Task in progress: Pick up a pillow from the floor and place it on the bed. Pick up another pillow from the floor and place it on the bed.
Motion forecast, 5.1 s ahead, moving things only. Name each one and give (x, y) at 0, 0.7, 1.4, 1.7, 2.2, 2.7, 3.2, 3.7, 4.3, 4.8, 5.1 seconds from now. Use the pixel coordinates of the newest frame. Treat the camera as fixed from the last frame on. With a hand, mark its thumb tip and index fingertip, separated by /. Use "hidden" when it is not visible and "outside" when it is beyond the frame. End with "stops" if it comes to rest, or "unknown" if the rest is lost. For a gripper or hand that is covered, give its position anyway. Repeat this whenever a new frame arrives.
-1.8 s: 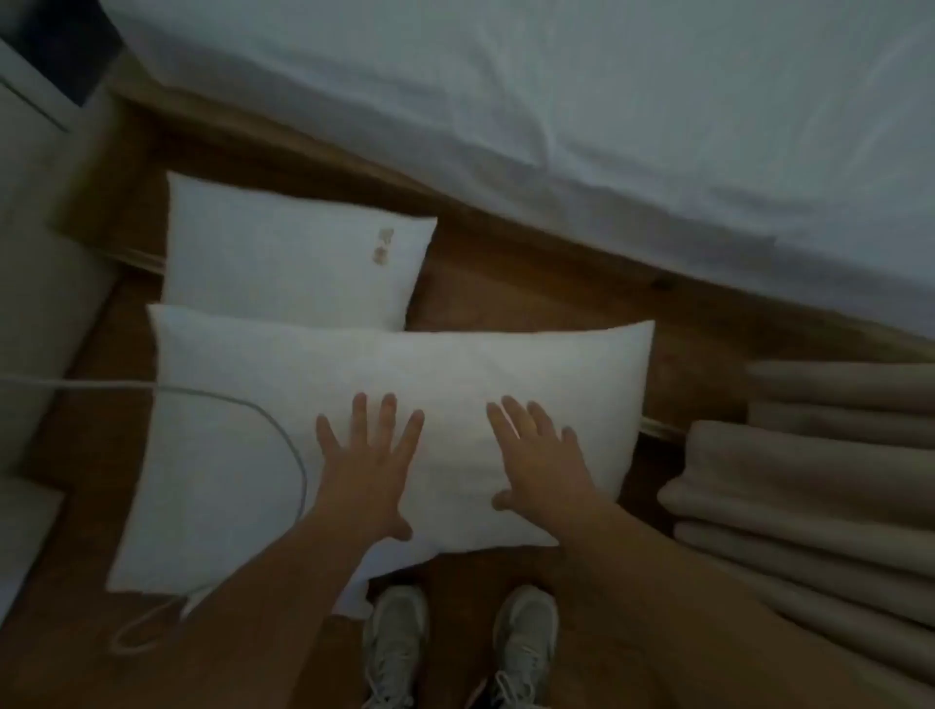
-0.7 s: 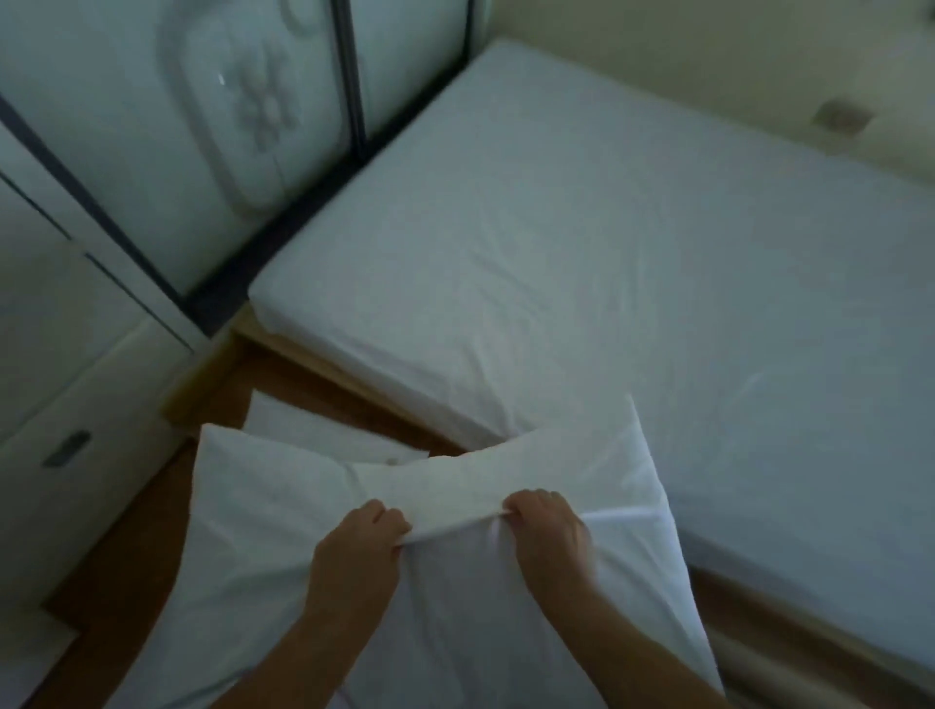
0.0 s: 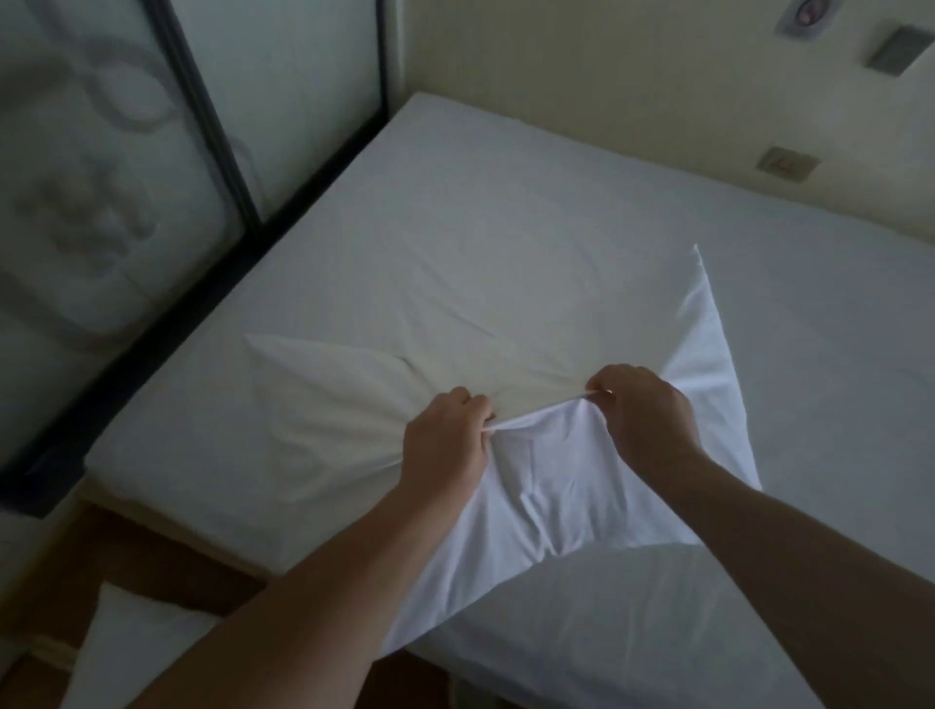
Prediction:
white pillow: (504, 446) (532, 449) (334, 535) (334, 535) (334, 535) (334, 535) (334, 535) (334, 535) hidden hidden hidden
white pillow: (131, 651) (131, 651) (131, 651) (131, 651) outside outside (199, 469) (337, 417) (300, 300) (319, 285) (332, 276)
left hand: (485, 429)/(483, 429) (530, 446)/(525, 410) (75, 671)/(55, 632) outside outside outside (59, 541)/(24, 533) (259, 398)/(254, 396) (253, 294)/(220, 283) (296, 275)/(280, 277) (311, 270)/(304, 262)
right hand: (596, 397)/(596, 394) (563, 444)/(575, 413) (186, 618)/(183, 560) outside outside outside (139, 417)/(133, 405) (374, 345)/(374, 336) (346, 213)/(339, 206) (347, 216)/(339, 216) (363, 242)/(352, 231)

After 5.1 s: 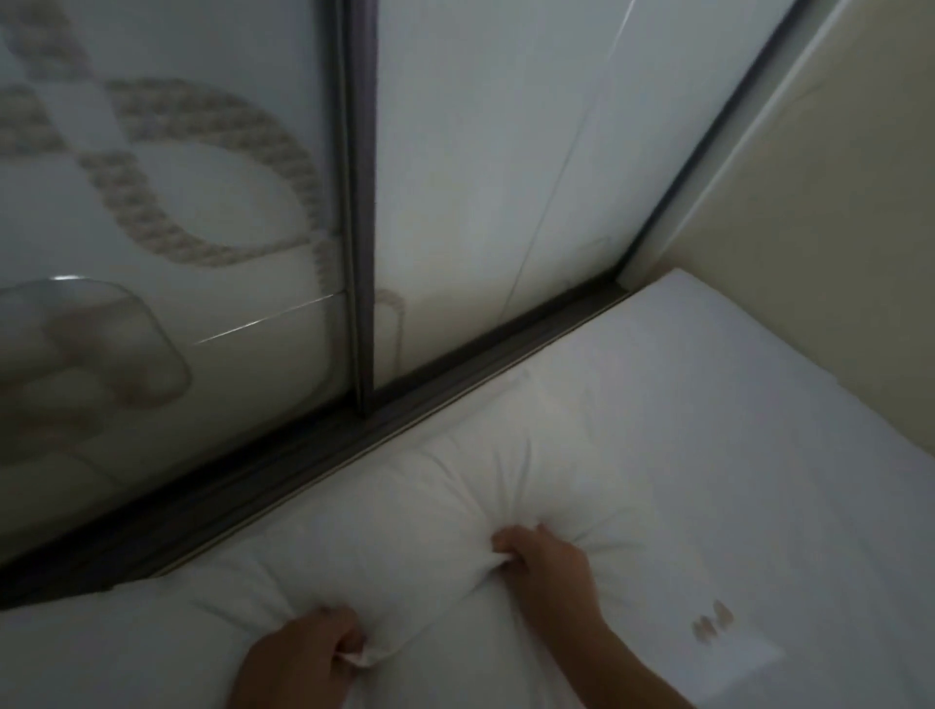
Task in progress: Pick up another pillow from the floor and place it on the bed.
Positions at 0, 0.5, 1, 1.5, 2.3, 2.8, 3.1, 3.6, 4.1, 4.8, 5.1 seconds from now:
white pillow: (416, 599) (552, 516) (585, 464) (575, 447) (632, 435) (636, 429) (643, 437) (718, 440) (689, 459) (706, 471) (712, 478)
left hand: (371, 642)/(369, 610) (570, 489)/(540, 506) (632, 488)/(610, 444) (614, 496)/(609, 461) (716, 492)/(680, 419) (674, 430)/(666, 415) (622, 431)/(552, 382) (653, 415)/(640, 417) (697, 456)/(669, 406) (691, 517)/(639, 452) (655, 504)/(604, 435)
right hand: (506, 587)/(498, 559) (688, 419)/(674, 397) (677, 383)/(685, 396) (666, 394)/(666, 403) (693, 356)/(712, 346) (677, 365)/(703, 349) (709, 386)/(771, 407) (876, 392)/(866, 393) (742, 390)/(769, 378) (717, 443)/(740, 415) (759, 456)/(804, 453)

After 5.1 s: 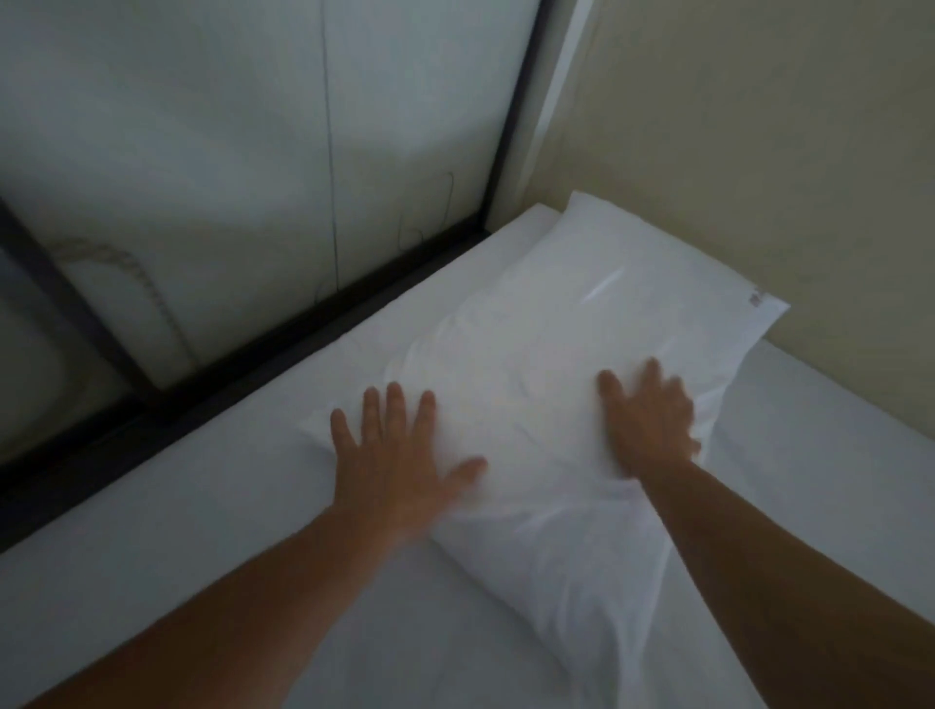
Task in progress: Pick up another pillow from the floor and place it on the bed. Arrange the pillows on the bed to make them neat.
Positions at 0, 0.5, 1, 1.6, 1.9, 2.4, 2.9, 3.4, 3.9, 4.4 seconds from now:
white pillow: (555, 409) (523, 400) (505, 392) (497, 383) stops
left hand: (477, 451)/(424, 383) (378, 351)/(340, 339) (489, 379)/(458, 309) (495, 586)/(437, 456) outside/(353, 545) unknown
right hand: (601, 375)/(649, 364) (616, 390)/(667, 427) (588, 348)/(654, 347) (547, 428)/(592, 396) (450, 571)/(533, 498) outside unknown

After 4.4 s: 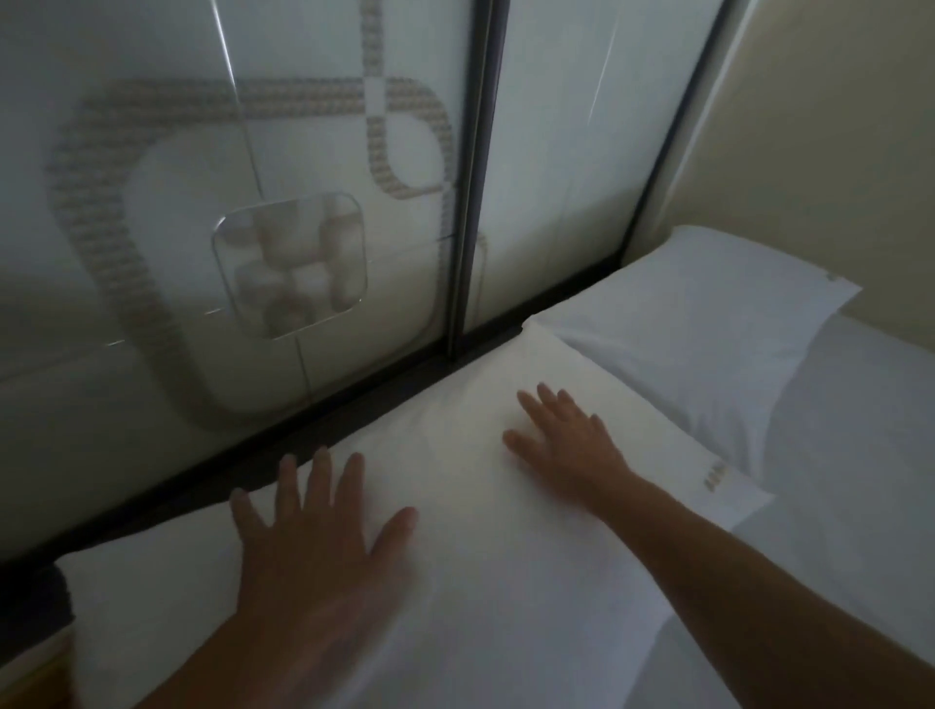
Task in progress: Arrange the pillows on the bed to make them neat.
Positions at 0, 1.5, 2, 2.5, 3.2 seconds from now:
white pillow: (438, 541) (460, 552) (423, 577) (430, 612) (434, 596)
left hand: (398, 505)/(353, 451) (310, 470)/(255, 448) (436, 534)/(385, 470) outside/(404, 601) (398, 591)/(345, 503)
right hand: (508, 431)/(520, 388) (567, 391)/(627, 348) (447, 473)/(459, 415) (440, 594)/(450, 509) (451, 517)/(466, 442)

